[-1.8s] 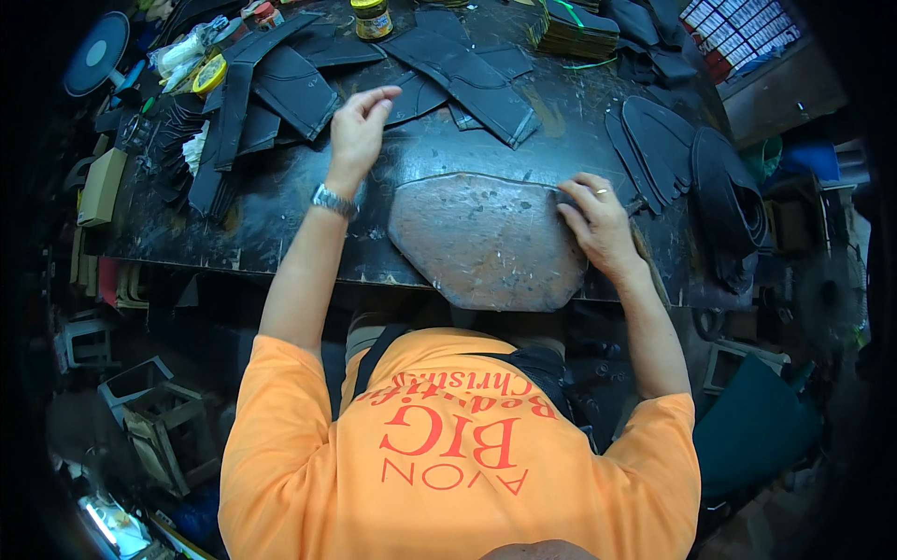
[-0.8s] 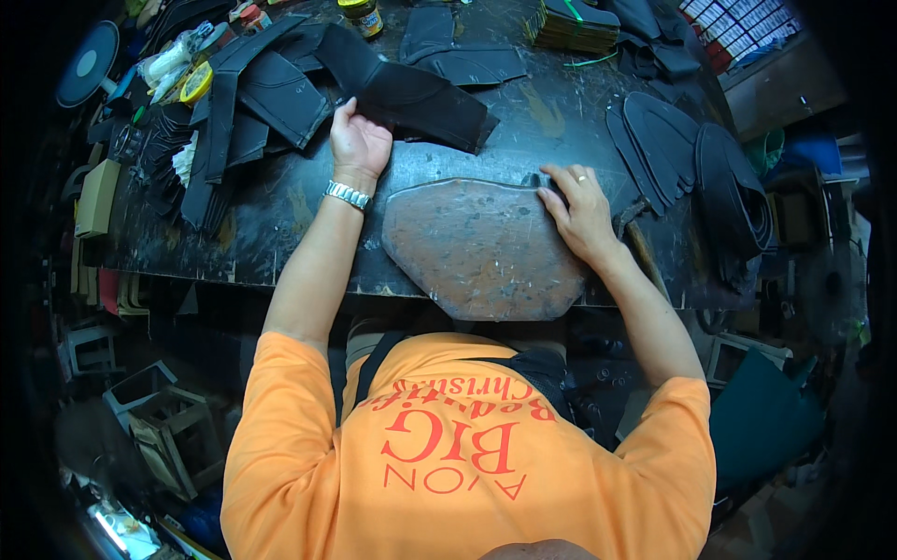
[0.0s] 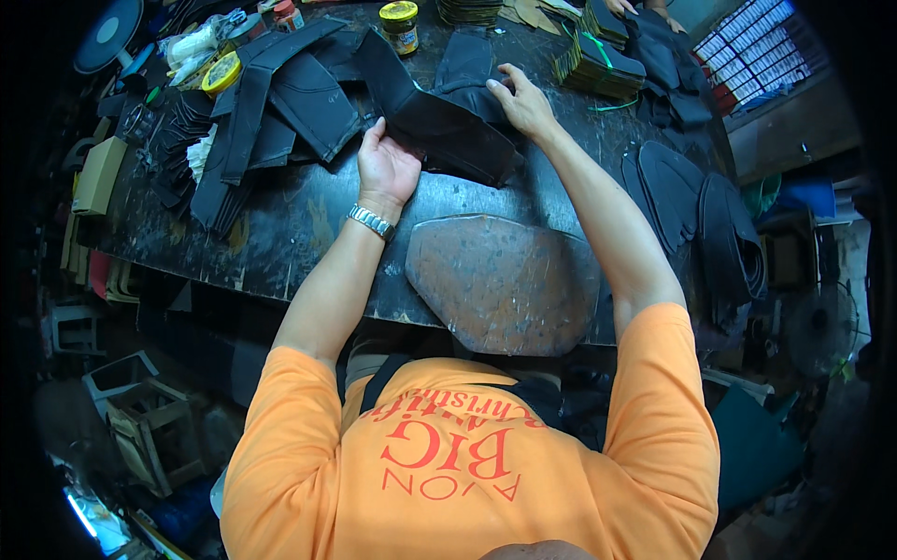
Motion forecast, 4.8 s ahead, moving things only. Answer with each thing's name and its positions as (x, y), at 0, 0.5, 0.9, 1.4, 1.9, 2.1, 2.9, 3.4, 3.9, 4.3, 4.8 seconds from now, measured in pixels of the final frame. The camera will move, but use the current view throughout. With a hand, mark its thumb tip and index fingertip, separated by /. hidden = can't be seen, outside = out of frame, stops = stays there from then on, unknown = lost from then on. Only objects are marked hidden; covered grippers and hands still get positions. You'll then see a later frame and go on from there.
long black leather heel panel: (428, 119) (423, 103) (424, 95) (437, 100) (415, 135) (418, 137) (430, 144) stops
nested black shoe uppers: (730, 241) (730, 241) (730, 241) (730, 241) (730, 241) (730, 241) (693, 200) (579, 229) (581, 227) (595, 228) (639, 224)
stitched black loafer upper: hidden hidden hidden hidden hidden hidden hidden hidden hidden (517, 206) (554, 219)
left hand: (378, 117)/(402, 103) (369, 106)/(392, 91) (393, 108)/(408, 98) (382, 106)/(391, 101) (371, 106)/(394, 100) (376, 107)/(396, 104) (458, 154)/(499, 166) (475, 157)/(518, 166) (474, 156)/(519, 164) (479, 159)/(519, 164) (480, 161)/(518, 167)
right hand: (487, 83)/(499, 69) (500, 106)/(515, 83) (503, 104)/(511, 79) (494, 106)/(503, 84) (519, 113)/(530, 85) (607, 161)/(620, 136) (709, 294)/(726, 282) (650, 309)/(657, 292) (651, 309)/(656, 298) (671, 307)/(679, 292) (685, 310)/(696, 300)

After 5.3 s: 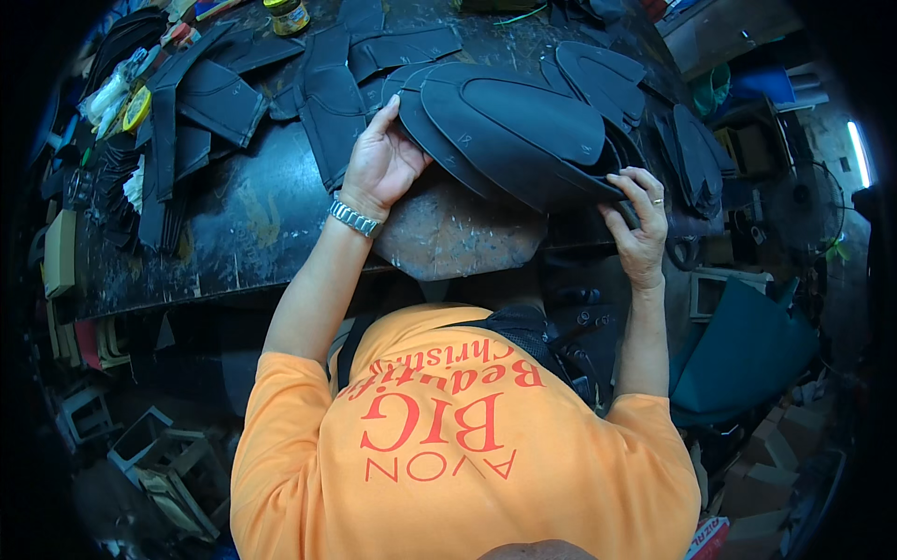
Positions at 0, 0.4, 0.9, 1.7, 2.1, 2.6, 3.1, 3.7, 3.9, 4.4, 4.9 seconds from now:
nested black shoe uppers: (519, 137) (521, 138) (520, 138) (555, 140) (537, 140) (583, 128) (559, 144) (539, 147) (674, 108) (698, 154) (707, 167)
stitched black loafer upper: hidden hidden hidden (436, 129) (413, 116) (445, 131) (419, 122) (406, 116) (490, 139) stops
left hand: (390, 97)/(419, 90) (388, 100)/(417, 92) (383, 99)/(426, 93) (388, 97)/(429, 89) (411, 110)/(428, 104) (420, 116)/(429, 110) (414, 116)/(421, 111) (401, 104)/(426, 103) (397, 106)/(421, 105) (392, 107)/(417, 107) (388, 110)/(415, 109)
right hand: (605, 206)/(612, 181) (595, 213)/(606, 182) (595, 211)/(609, 193) (639, 213)/(645, 199) (629, 208)/(630, 192) (656, 212)/(663, 198) (644, 216)/(649, 202) (630, 208)/(636, 193) (705, 198)/(716, 188) (700, 198)/(715, 188) (612, 104)/(637, 87)

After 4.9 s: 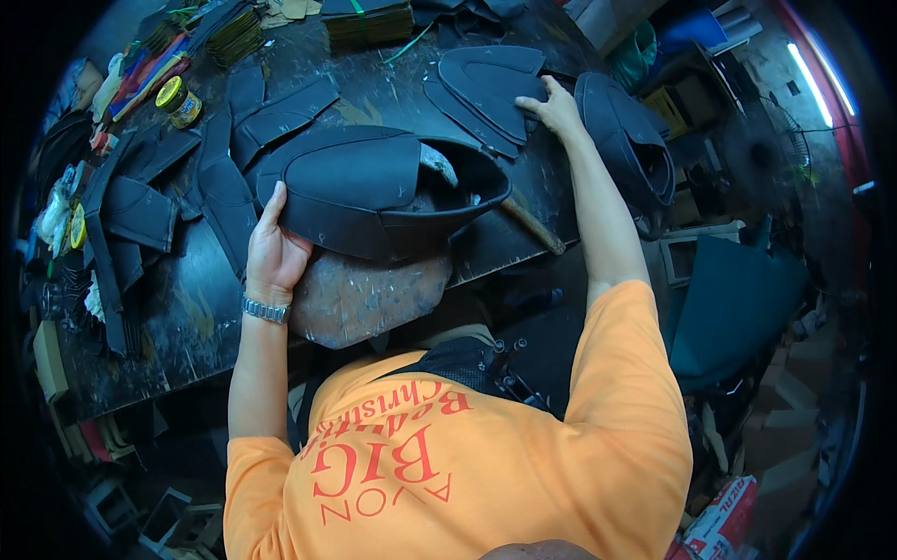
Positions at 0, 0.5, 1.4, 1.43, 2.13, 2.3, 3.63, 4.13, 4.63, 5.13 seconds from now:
stitched black loafer upper: (376, 189) (379, 189) (378, 191) (378, 191) (355, 175) (348, 171) (348, 171) (348, 197) (340, 209) (344, 184)
black leather toe panel: (492, 84) (486, 81) (518, 67) (524, 57) (587, 179) (547, 230) (538, 223) (531, 222) (522, 222) (515, 209)
left hand: (275, 187)/(300, 178) (276, 187)/(303, 178) (276, 187)/(303, 176) (275, 187)/(303, 176) (249, 185)/(280, 167) (245, 184)/(276, 166) (235, 183)/(278, 158) (229, 185)/(276, 167) (222, 187)/(253, 183) (239, 183)/(263, 178)
right hand: (517, 101)/(543, 74) (515, 100)/(548, 62) (577, 77)/(574, 71) (583, 74)/(579, 66) (600, 158)/(587, 158) (573, 182)/(559, 171) (582, 186)/(570, 175) (578, 191)/(565, 177) (572, 192)/(563, 178) (560, 186)/(554, 174)

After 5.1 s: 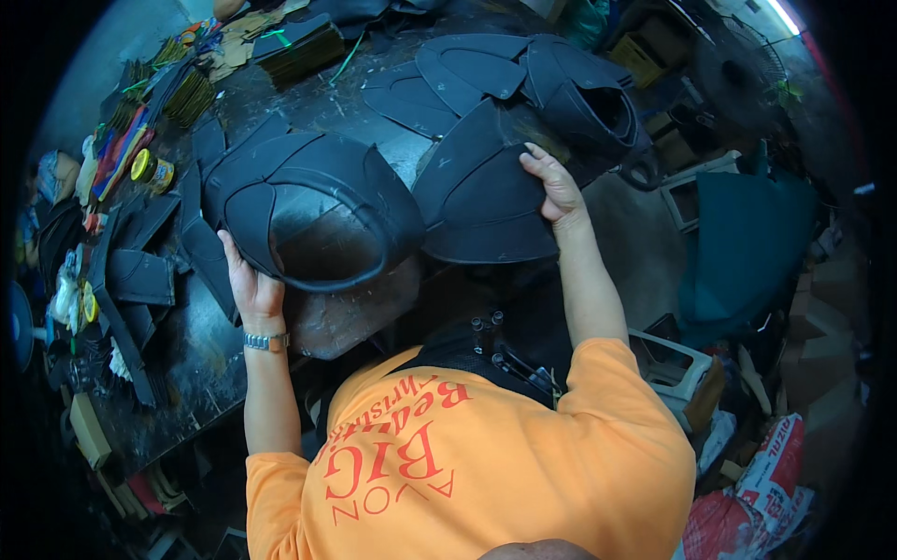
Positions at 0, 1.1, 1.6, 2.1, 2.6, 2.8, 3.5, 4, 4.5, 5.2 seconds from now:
stitched black loafer upper: (311, 207) (338, 199) (339, 198) (421, 94) (579, 91) (580, 92) (677, 58) (591, 74) (568, 85) (557, 71)
black leather toe panel: (484, 189) (453, 200) stops
left hand: (218, 230)/(237, 221) (241, 219)/(271, 197) (240, 220)/(270, 197) (241, 219)/(280, 188) (240, 222)/(262, 200) stops
right hand: (522, 155)/(515, 145) (439, 244)/(423, 213) (441, 232)/(428, 212) (564, 164)/(558, 146) (611, 149)/(625, 137) (612, 149)/(628, 137) (707, 105)/(713, 100) (637, 121)/(651, 110) (599, 140)/(608, 121) (588, 106)/(596, 83)

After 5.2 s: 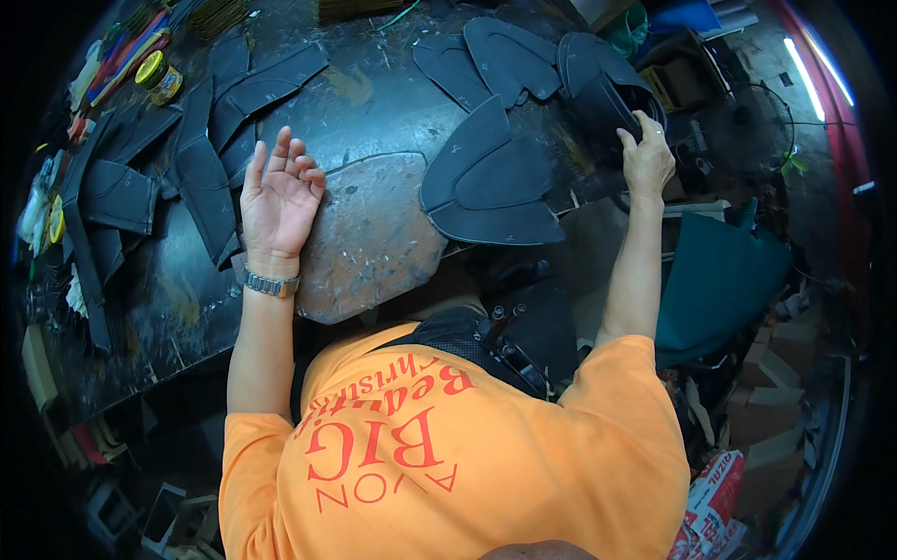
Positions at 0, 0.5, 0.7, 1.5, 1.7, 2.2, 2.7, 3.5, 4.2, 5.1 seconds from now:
long black leather heel panel: (200, 168) (200, 168) (200, 168) (200, 168) (204, 174) (150, 191) (132, 264) (133, 259) stops
long black leather heel panel: (252, 91) (252, 91) (252, 91) (252, 91) (252, 91) (252, 91) (252, 91) (278, 122) (321, 106) (331, 101)
black leather toe panel: (488, 181) (488, 183) (489, 177) (426, 210) (428, 209) (428, 208) (427, 201) (437, 199) stops
left hand: (256, 148)/(286, 130) (257, 145)/(289, 125) (231, 180)/(260, 152) (194, 202)/(177, 188) (195, 200)/(178, 185) (160, 229)/(144, 204) (169, 314)/(148, 293) stops
right hand: (624, 129)/(638, 112) (517, 174)/(546, 136) (516, 176)/(545, 133) (450, 164)/(443, 145) (451, 169)/(446, 147) (450, 172)/(445, 149) (410, 143)/(393, 98) (315, 113)/(259, 81) (370, 90)/(307, 70) (388, 79)/(331, 44)

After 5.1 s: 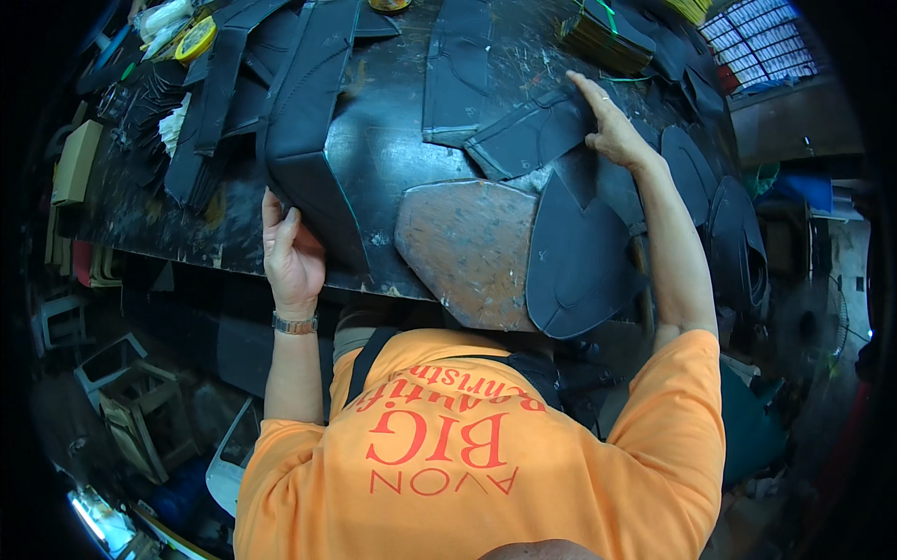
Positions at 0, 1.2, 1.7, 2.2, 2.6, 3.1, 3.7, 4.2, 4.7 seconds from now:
long black leather heel panel: (301, 143) (395, 147) (400, 154) (442, 189) (441, 198) (402, 262) (403, 235) (394, 186) (449, 187)
long black leather heel panel: (544, 123) (570, 132) stops
black leather toe panel: (579, 260) (655, 289) (663, 294) stops
black leather toe panel: (690, 171) (690, 171) (684, 175) (689, 154) (677, 187) (641, 225) (577, 316) (537, 326) (528, 315)
left hand: (292, 215)/(279, 177) (330, 203)/(338, 163) (340, 202)/(345, 162) (366, 219)/(378, 176) (370, 222)/(384, 178) (315, 233)/(346, 204) (379, 290)/(383, 271) (365, 209)/(358, 231) (463, 249)/(468, 235)
right hand: (592, 135)/(568, 74) (686, 282)/(688, 262) (693, 217)/(693, 212) (714, 201)/(713, 183) (738, 217)/(720, 196) (686, 244)/(691, 211) (595, 261)/(590, 238) (519, 280)/(510, 260) (516, 267)/(507, 246)

